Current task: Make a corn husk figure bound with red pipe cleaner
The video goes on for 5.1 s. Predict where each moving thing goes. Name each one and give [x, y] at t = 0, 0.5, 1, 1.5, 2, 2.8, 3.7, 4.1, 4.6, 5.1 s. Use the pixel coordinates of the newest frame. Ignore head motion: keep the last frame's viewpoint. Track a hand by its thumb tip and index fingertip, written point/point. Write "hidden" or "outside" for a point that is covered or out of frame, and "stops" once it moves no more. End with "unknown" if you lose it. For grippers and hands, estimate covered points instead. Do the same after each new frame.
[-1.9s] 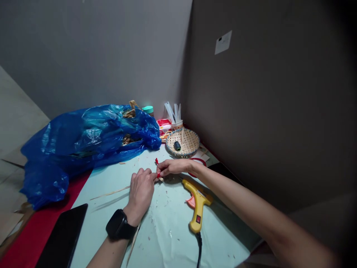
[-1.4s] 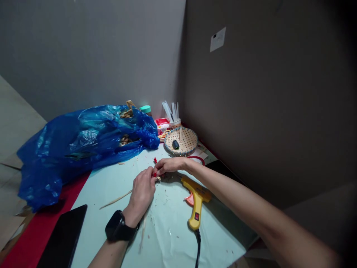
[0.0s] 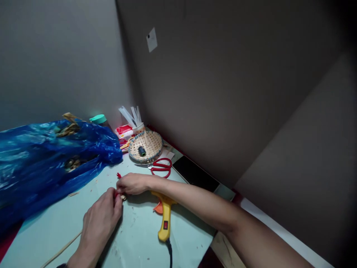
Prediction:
corn husk strips tied with red pipe cleaner: [121, 195] [122, 196] [121, 198] [120, 200] [119, 199] [113, 201] [119, 200] [121, 195] [126, 193] [126, 193]
left hand: [118, 195]/[116, 200] [118, 195]/[118, 199] [117, 196]/[116, 207] [116, 199]/[113, 210] [119, 203]/[114, 213] [111, 193]/[111, 195] [116, 188]/[117, 192] [116, 191]/[113, 194] [119, 188]/[120, 195] [117, 185]/[112, 190]
right hand: [119, 193]/[124, 194] [121, 192]/[123, 194] [120, 194]/[122, 195] [122, 190]/[120, 195] [122, 191]/[119, 196] [116, 192]/[121, 195] [114, 195]/[119, 192] [117, 187]/[121, 192] [117, 187]/[116, 189] [116, 183]/[120, 186]

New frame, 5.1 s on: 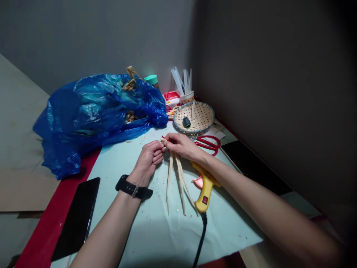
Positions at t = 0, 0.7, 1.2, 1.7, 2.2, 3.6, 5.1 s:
corn husk strips tied with red pipe cleaner: [172, 155] [168, 152] [172, 161] [173, 159] [173, 160] [167, 166] [166, 167]
left hand: [166, 145]/[161, 148] [161, 144]/[157, 148] [164, 149]/[159, 150] [166, 151]/[161, 154] [167, 153]/[163, 158] [173, 169]/[168, 161] [171, 168]/[166, 168]
right hand: [164, 143]/[166, 147] [164, 143]/[164, 144] [166, 150]/[166, 149] [169, 151]/[172, 152] [169, 151]/[168, 153] [168, 165]/[164, 165] [171, 172]/[175, 177]

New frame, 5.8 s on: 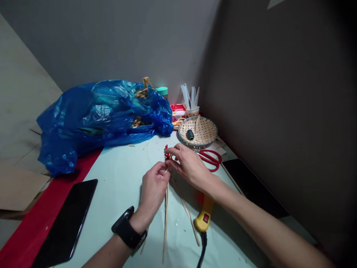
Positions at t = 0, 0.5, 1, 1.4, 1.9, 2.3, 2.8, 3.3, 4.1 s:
corn husk strips tied with red pipe cleaner: [168, 176] [170, 161] [170, 157] [169, 158] [166, 167] [168, 174] [170, 178] [170, 177] [170, 172]
left hand: [169, 171]/[170, 170] [172, 159]/[174, 154] [168, 157]/[173, 157] [168, 159]/[172, 162] [170, 162]/[173, 168] [177, 172]/[177, 162] [177, 178]/[167, 165] [174, 176]/[169, 170] [170, 171]/[168, 172]
right hand: [170, 160]/[166, 155] [174, 154]/[174, 155] [175, 154]/[174, 158] [175, 155]/[174, 159] [174, 155]/[172, 158] [169, 169]/[170, 170] [174, 180]/[169, 180] [178, 179]/[174, 179] [175, 177]/[179, 185]

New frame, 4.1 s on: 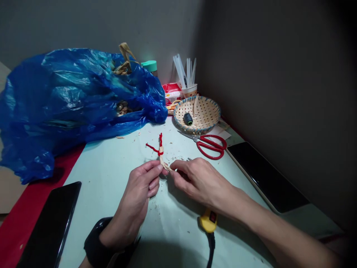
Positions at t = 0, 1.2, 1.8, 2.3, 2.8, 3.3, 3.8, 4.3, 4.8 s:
left hand: [165, 166]/[164, 167] [172, 169]/[169, 165] [170, 170]/[169, 164] [168, 167]/[169, 169] [166, 173]/[165, 173] [171, 188]/[179, 183] [170, 168]/[170, 175] stops
right hand: [172, 173]/[178, 182] [173, 163]/[172, 170] [168, 178]/[170, 180] [168, 175]/[169, 174] [165, 167]/[169, 178] [167, 169]/[165, 181] [169, 168]/[168, 182] [174, 177]/[178, 186] [172, 169]/[172, 174]

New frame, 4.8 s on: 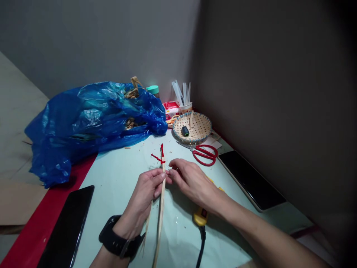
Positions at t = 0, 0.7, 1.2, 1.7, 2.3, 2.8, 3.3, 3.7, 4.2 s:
left hand: [169, 172]/[169, 180] [164, 174]/[162, 184] [177, 188]/[178, 194] [173, 173]/[171, 180] [171, 174]/[172, 181] [170, 174]/[170, 176] [167, 179]/[165, 187] [172, 189]/[177, 196] [169, 174]/[169, 183]
right hand: [170, 172]/[171, 177] [169, 174]/[175, 186] [168, 175]/[169, 186] [168, 174]/[166, 187] [170, 190]/[170, 191] [168, 172]/[167, 181] [168, 177]/[175, 189] [170, 181]/[170, 192] [166, 178]/[166, 193]

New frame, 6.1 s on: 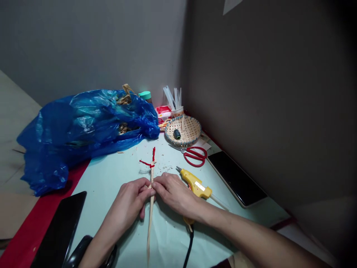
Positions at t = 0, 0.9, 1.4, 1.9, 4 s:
corn husk strips tied with red pipe cleaner: [152, 185] [154, 182] [153, 185] [144, 186] hidden
left hand: [155, 187]/[153, 197] [153, 187]/[152, 190] [157, 183]/[157, 187] [145, 180]/[149, 187] unknown
right hand: [153, 183]/[156, 196] [153, 182]/[153, 197] [152, 193]/[150, 206] [192, 174]/[189, 166] [181, 99]/[178, 99]

